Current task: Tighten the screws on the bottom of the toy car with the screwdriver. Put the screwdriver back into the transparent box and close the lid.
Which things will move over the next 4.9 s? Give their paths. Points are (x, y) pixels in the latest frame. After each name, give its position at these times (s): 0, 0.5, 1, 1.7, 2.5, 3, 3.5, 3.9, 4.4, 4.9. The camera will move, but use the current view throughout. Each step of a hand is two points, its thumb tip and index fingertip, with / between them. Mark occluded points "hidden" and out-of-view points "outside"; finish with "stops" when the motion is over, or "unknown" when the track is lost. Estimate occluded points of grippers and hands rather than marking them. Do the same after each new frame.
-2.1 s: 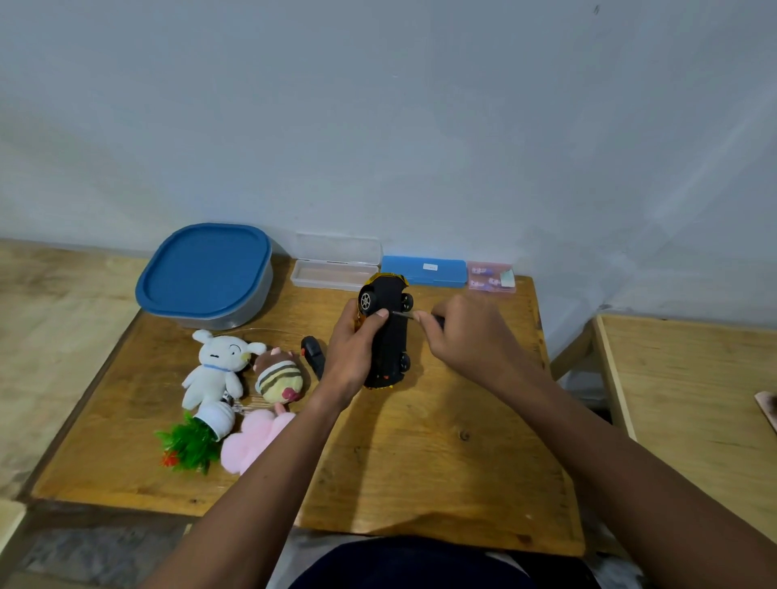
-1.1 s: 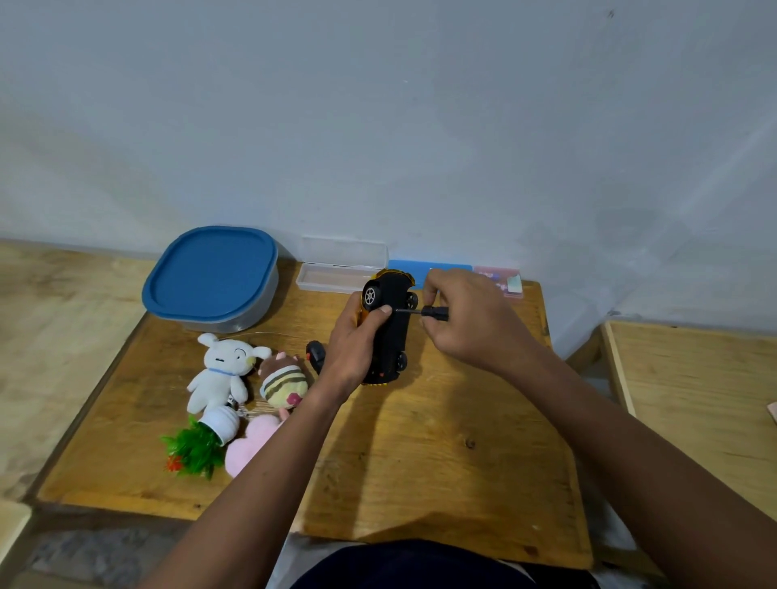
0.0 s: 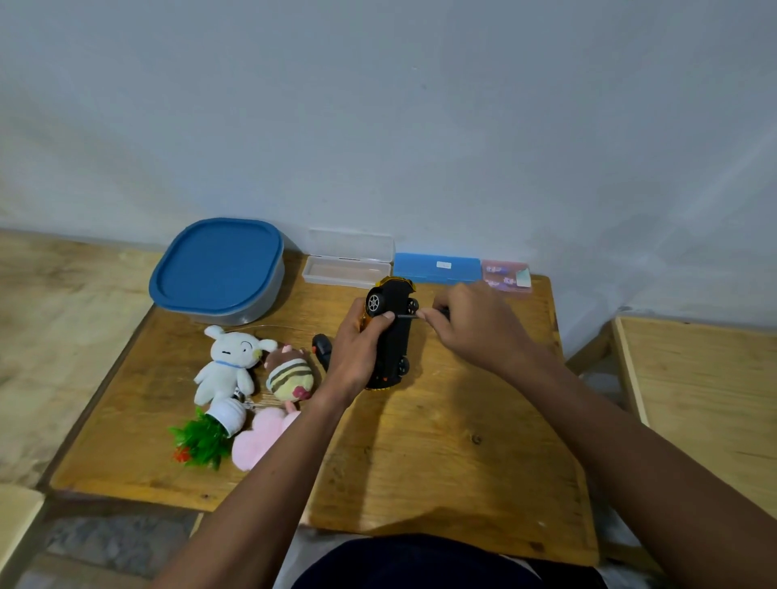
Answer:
gold toy car: (390, 333) (405, 347) (422, 338) (415, 351) stops
small black screwdriver: (425, 315) (426, 339) (454, 357) (432, 299) (358, 269) hidden hidden hidden hidden hidden
left hand: (389, 309)/(390, 298) (383, 334)/(413, 336) (434, 336)/(406, 312) (400, 301)/(370, 278) (339, 279)/(309, 218) (334, 282)/(317, 253) (335, 270)/(316, 252) (336, 269)/(318, 250) (278, 266)/(275, 256) (159, 275)/(149, 276)
right hand: (419, 306)/(443, 326) (432, 345)/(434, 352) (455, 366)/(452, 366) (439, 308)/(428, 294) (368, 268)/(364, 269) (372, 274)/(377, 262) (379, 274)/(378, 268) (381, 272)/(378, 268) (309, 284)/(317, 281) (249, 277)/(267, 274)

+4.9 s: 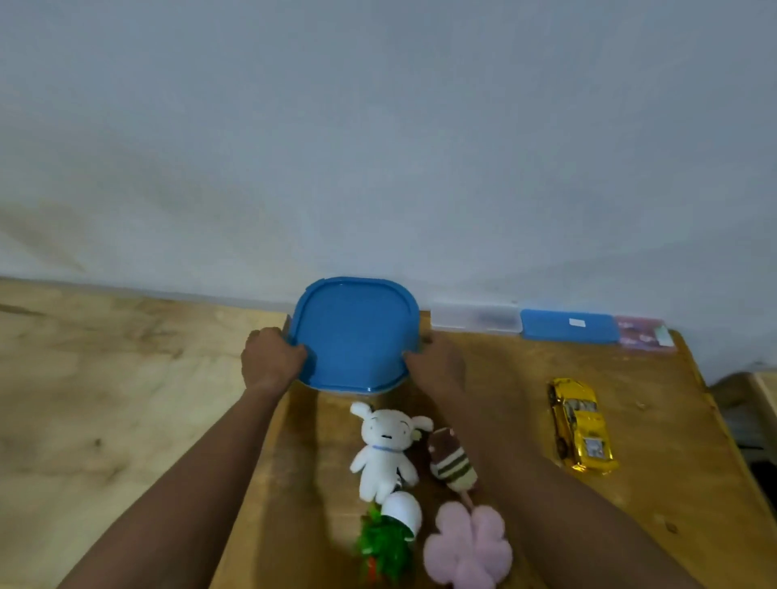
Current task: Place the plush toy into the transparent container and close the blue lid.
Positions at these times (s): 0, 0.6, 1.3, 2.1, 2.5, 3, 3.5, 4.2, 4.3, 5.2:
blue container lid: (356, 334) (353, 333) (339, 329) (250, 521) (266, 496) (276, 491) stops
white dog plush: (386, 449) (386, 449) (386, 449) (386, 449) (386, 449) (386, 449) (390, 433) (399, 422) (401, 419) (340, 316)
black remote with red buttons: (491, 437) (491, 437) (491, 437) (491, 437) (491, 437) (491, 437) (485, 427) (518, 393) (517, 376) (391, 311)
left hand: (301, 349)/(283, 348) (304, 336)/(280, 346) (276, 336)/(274, 335) (186, 564)/(163, 531) (236, 553)/(204, 520) (330, 485)/(316, 447) (410, 454)/(368, 411) (412, 442)/(386, 410) (416, 444)/(391, 409) (330, 329)/(327, 312)
right hand: (405, 351)/(416, 343) (404, 351)/(410, 338) (399, 358)/(405, 342) (298, 574)/(320, 532) (288, 577)/(302, 568) (373, 490)/(379, 465) (488, 449)/(500, 426) (535, 417)/(541, 402) (532, 400)/(540, 382) (389, 307)/(396, 314)

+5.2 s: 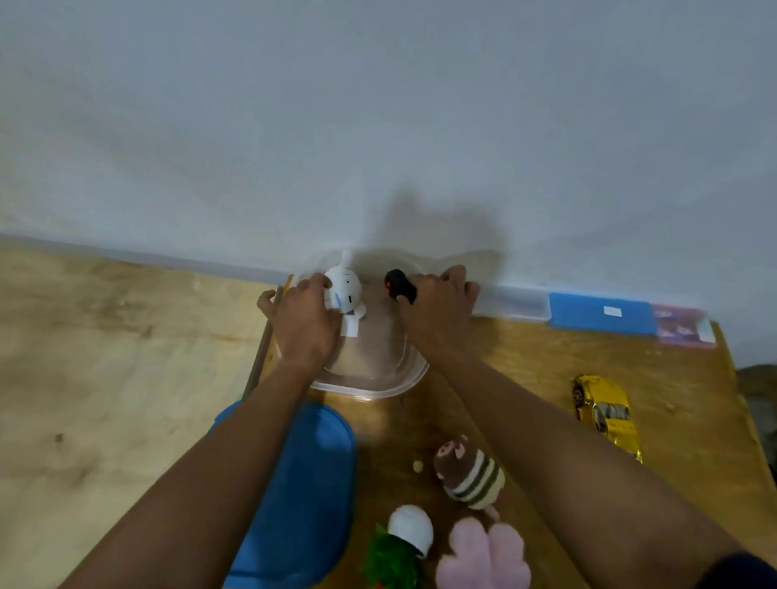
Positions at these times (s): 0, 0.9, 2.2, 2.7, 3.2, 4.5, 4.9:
blue container lid: (297, 495) (297, 495) (297, 495) (297, 495) (297, 495) (275, 516) (295, 478)
small artificial plant in white pot: (399, 549) (399, 549) (365, 453) (348, 321) (348, 343) (327, 369) (327, 369)
brown striped cake plush: (470, 474) (470, 474) (469, 413) (384, 290) (372, 312) (379, 341) (379, 341)
pink flower plush: (483, 559) (483, 559) (457, 476) (376, 358) (383, 367) (396, 371) (396, 371)
left hand: (331, 315)/(327, 294) (374, 422)/(355, 398) (392, 463)/(354, 428) (353, 338)/(345, 299) (354, 357)/(350, 327) (220, 529)/(197, 530) (203, 507)/(218, 495)
right hand: (404, 292)/(411, 299) (466, 417)/(465, 381) (463, 461)/(473, 406) (372, 322)/(372, 279) (373, 322)/(370, 276) (342, 527)/(355, 484) (373, 486)/(388, 455)

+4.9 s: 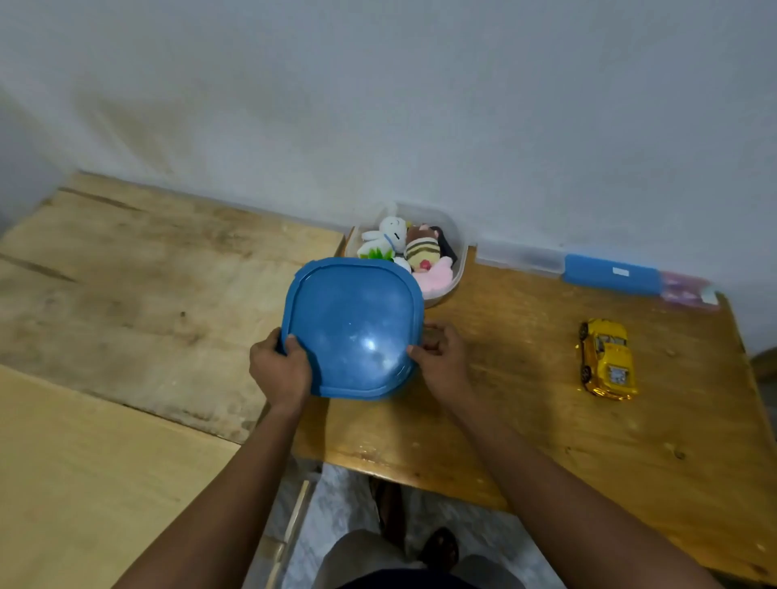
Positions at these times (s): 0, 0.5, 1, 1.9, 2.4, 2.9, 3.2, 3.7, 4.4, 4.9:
blue container lid: (353, 327) (403, 248) (409, 234) (408, 238) (407, 237) (410, 237) (408, 236) (417, 241) (417, 238) (415, 234)
left hand: (288, 339)/(297, 340) (348, 246)/(350, 253) (351, 230)/(351, 233) (354, 233)/(358, 247) (366, 212)/(361, 219) (365, 213)/(362, 216) (367, 213)/(360, 211) (378, 217)/(384, 228) (374, 213)/(365, 243) (369, 228)/(366, 262)
right hand: (407, 348)/(421, 327) (456, 272)/(467, 260) (463, 256)/(470, 248) (464, 253)/(463, 256) (467, 223)/(470, 232) (471, 234)/(473, 229) (469, 231)/(469, 226) (478, 230)/(472, 247) (473, 232)/(463, 246) (467, 255)/(456, 262)

